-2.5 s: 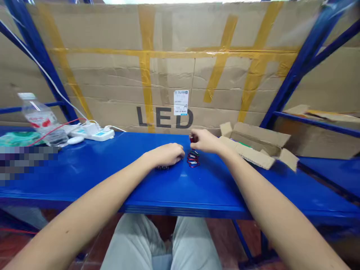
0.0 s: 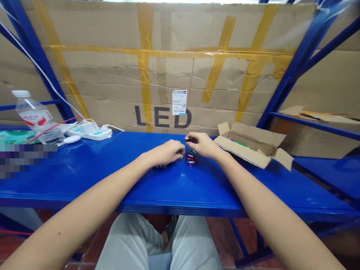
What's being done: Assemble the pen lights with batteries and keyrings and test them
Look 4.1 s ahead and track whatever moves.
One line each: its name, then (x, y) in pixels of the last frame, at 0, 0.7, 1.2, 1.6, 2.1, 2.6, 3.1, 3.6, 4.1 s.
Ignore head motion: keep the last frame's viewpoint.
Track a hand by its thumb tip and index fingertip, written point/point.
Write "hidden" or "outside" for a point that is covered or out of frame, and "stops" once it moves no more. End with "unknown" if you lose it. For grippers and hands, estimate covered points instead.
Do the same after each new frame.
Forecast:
small silver end cap: hidden hidden hidden (171, 152) (171, 151) (178, 135) (180, 136) stops
left hand: (180, 154)/(182, 157) (184, 138)/(186, 139) (180, 136)/(182, 135) (176, 137)/(176, 140) (171, 148)/(171, 152) (177, 134)/(177, 135) (180, 135)/(180, 138) stops
right hand: (188, 143)/(186, 143) (184, 146)/(180, 145) (181, 143)/(181, 144) (179, 141)/(178, 144) (181, 140)/(178, 140) (182, 140)/(177, 138) (184, 140)/(181, 137) (182, 138)/(184, 139) (183, 138)/(182, 142)

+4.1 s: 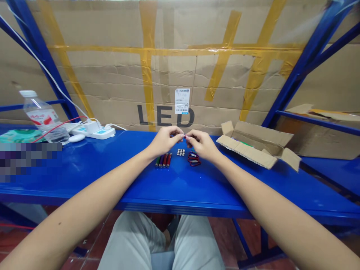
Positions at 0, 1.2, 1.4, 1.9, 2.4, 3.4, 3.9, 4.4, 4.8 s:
red pen light: (187, 137) (187, 137) (186, 136) (187, 142) (184, 140) (173, 129) (173, 137) (180, 140) (180, 141)
small silver end cap: (184, 136) (183, 137) (183, 136) (187, 133) (184, 133) (171, 124) (177, 131) (183, 137) (184, 138)
red carabiner keyring: hidden hidden hidden hidden hidden (195, 145) (192, 139) (188, 138) (188, 143)
left hand: (185, 135)/(184, 137) (185, 136)/(184, 138) (184, 135)/(183, 138) (187, 150)/(191, 132) (185, 149)/(186, 131) (180, 136)/(172, 120) (179, 133)/(179, 132) (185, 137)/(182, 140) (187, 138)/(184, 138)
right hand: (186, 137)/(185, 141) (184, 139)/(185, 140) (185, 138)/(184, 139) (185, 135)/(187, 137) (187, 141)/(186, 142) (194, 142)/(193, 142) (190, 143)/(187, 133) (186, 138)/(186, 133) (184, 138)/(184, 135)

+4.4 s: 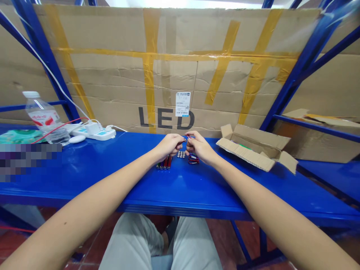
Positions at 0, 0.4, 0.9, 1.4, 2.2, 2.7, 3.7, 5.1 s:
red pen light: (181, 143) (181, 144) (178, 143) (180, 138) (186, 140) (185, 139) (189, 139) (189, 139)
left hand: (186, 139)/(183, 143) (188, 140)/(185, 141) (186, 138)/(185, 140) (179, 135)/(181, 136) (181, 138)/(182, 138) (175, 126)/(179, 135) (163, 119)/(181, 128) (166, 121)/(182, 130)
right hand: (187, 140)/(186, 135) (185, 140)/(185, 138) (185, 142)/(185, 137) (193, 138)/(191, 135) (185, 143)/(188, 142) (186, 143)/(182, 143) (189, 141)/(187, 144) (189, 142)/(187, 145)

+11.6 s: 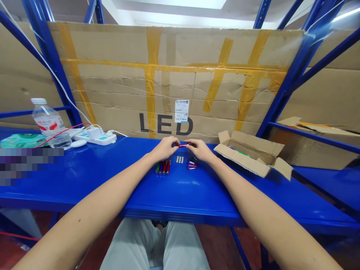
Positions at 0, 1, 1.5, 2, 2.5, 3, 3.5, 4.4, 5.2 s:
red pen light: (182, 146) (181, 152) (180, 154) (179, 154) (184, 154) stops
red pen light: (168, 167) (168, 167) (168, 167) (168, 167) (171, 168) (187, 156) (195, 147) (188, 155) (187, 158)
left hand: (178, 147)/(181, 147) (175, 152)/(178, 153) (175, 154)/(178, 153) (171, 155)/(171, 158) (168, 159)/(168, 161) (176, 156)/(180, 159) (180, 163)/(181, 168) (176, 160)/(179, 160) (178, 153)/(182, 154)
right hand: (187, 146)/(183, 143) (190, 150)/(183, 152) (186, 153)/(182, 153) (187, 152)/(181, 154) (178, 165)/(170, 170) (191, 166)/(189, 165) (194, 150)/(197, 150) (187, 158)/(183, 158) (185, 162)/(182, 161)

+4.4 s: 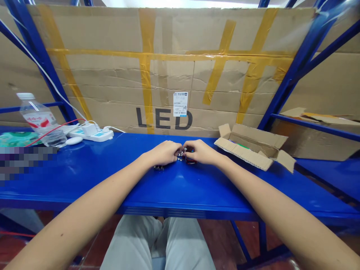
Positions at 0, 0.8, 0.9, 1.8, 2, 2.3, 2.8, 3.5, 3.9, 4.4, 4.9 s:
left hand: (175, 155)/(178, 156) (177, 148)/(181, 149) (175, 151)/(179, 153) (175, 160)/(179, 165) (175, 160)/(178, 165) (177, 161)/(178, 165) (181, 152)/(183, 153) (185, 148)/(189, 147) (179, 142)/(183, 142) (169, 155)/(172, 155) (178, 144)/(182, 142)

